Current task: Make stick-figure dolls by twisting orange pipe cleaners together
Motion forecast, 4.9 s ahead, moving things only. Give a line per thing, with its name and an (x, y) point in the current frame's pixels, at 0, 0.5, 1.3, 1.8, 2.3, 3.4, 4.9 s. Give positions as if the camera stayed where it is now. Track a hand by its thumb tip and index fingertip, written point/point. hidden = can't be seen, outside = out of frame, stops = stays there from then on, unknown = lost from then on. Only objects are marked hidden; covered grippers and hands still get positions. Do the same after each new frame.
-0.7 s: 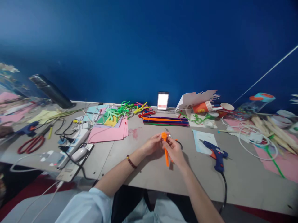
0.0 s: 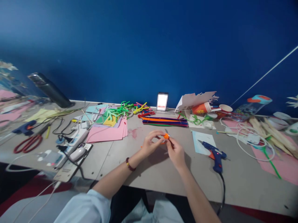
orange pipe-cleaner doll with round head: (168, 139) (167, 139) (167, 146) (167, 146) (167, 148) (171, 139) (169, 144)
right hand: (167, 141)/(164, 138) (167, 141)/(163, 139) (166, 141)/(163, 143) (164, 141)/(161, 141) (165, 141)/(161, 141) (171, 139)/(170, 138) (167, 139)/(164, 137)

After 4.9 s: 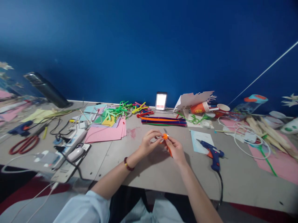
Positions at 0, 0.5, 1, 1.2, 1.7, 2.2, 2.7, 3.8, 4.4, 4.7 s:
orange pipe-cleaner doll with round head: (168, 144) (167, 142) (167, 141) (166, 141) (168, 145) (168, 147) (168, 148) (181, 141) (173, 141) (169, 140)
left hand: (162, 139)/(164, 137) (163, 139)/(163, 138) (163, 138)/(163, 139) (162, 139)/(163, 139) (163, 139)/(164, 137) (163, 138)/(164, 135) (164, 140)/(165, 131) (144, 119)/(144, 124) (137, 124)/(138, 115) (163, 134)/(164, 131)
right hand: (166, 139)/(163, 137) (165, 140)/(162, 139) (165, 140)/(162, 140) (165, 140)/(162, 141) (167, 139)/(163, 141) (167, 139)/(165, 144) (167, 138)/(164, 141) (185, 134)/(182, 135) (173, 136)/(174, 136) (169, 137)/(170, 138)

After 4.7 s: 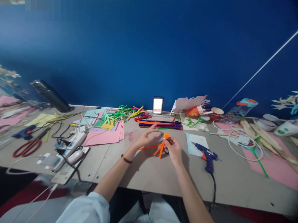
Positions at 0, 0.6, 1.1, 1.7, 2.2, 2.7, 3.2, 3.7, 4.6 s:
orange pipe-cleaner doll with round head: (164, 142) (155, 142) (155, 142) (154, 142) (156, 142) (164, 141) (167, 139) (158, 137) (159, 136)
left hand: (158, 137)/(159, 134) (158, 136)/(159, 140) (158, 136)/(159, 140) (158, 136)/(159, 139) (158, 137)/(160, 141) (161, 147)/(166, 148) (148, 130)/(147, 134) (160, 136)/(161, 139) (160, 137)/(162, 137)
right hand: (164, 140)/(166, 140) (170, 135)/(168, 134) (163, 131)/(161, 131) (160, 134)/(161, 134) (161, 134)/(160, 131) (170, 130)/(168, 128) (174, 129)/(173, 127) (162, 133)/(162, 130) (164, 133)/(164, 134)

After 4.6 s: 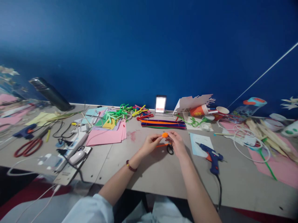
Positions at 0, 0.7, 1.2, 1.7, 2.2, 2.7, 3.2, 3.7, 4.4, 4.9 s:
left hand: (164, 138)/(166, 137) (162, 137)/(165, 139) (161, 135)/(163, 138) (161, 136)/(163, 139) (161, 135)/(160, 142) (161, 136)/(161, 142) (162, 137)/(165, 138) (161, 137)/(164, 140) (159, 136)/(160, 135) (159, 137)/(160, 138)
right hand: (168, 133)/(168, 134) (166, 134)/(166, 134) (165, 136)/(161, 131) (164, 136)/(161, 132) (161, 137)/(161, 131) (161, 136)/(160, 132) (164, 135)/(162, 132) (165, 136)/(163, 133) (165, 135)/(163, 130) (163, 136)/(162, 134)

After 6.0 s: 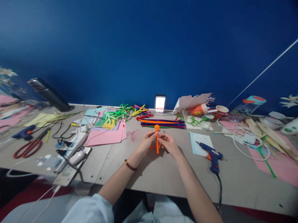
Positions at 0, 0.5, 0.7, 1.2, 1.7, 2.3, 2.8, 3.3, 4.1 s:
left hand: (159, 133)/(159, 132) (157, 131)/(159, 135) (157, 132)/(159, 136) (158, 133)/(159, 134) (156, 132)/(157, 135) (140, 125)/(142, 125) (128, 130)/(127, 129) (137, 137)/(150, 134) (148, 153)/(151, 147)
right hand: (158, 139)/(159, 138) (157, 139)/(158, 139) (157, 139)/(157, 139) (157, 138)/(157, 137) (156, 138)/(156, 141) (161, 135)/(158, 139) (160, 138)/(157, 135) (141, 151)/(139, 138) (169, 145)/(165, 143)

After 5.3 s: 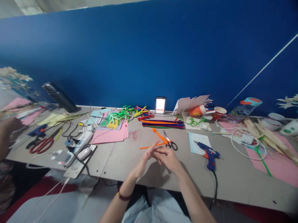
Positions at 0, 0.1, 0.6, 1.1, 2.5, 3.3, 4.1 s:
single orange pipe cleaner: (152, 146) (152, 146) (152, 146) (156, 146) (162, 141) (164, 135) (171, 143)
left hand: (146, 151)/(158, 142) (147, 151)/(158, 141) (143, 146)/(146, 139) (146, 150)/(147, 152) (145, 148)/(147, 148) unknown
right hand: (154, 152)/(152, 154) (155, 151)/(155, 158) (178, 133)/(179, 142) (175, 134)/(176, 130) (165, 143)/(163, 140) (166, 139)/(164, 142) (171, 137)/(169, 138)

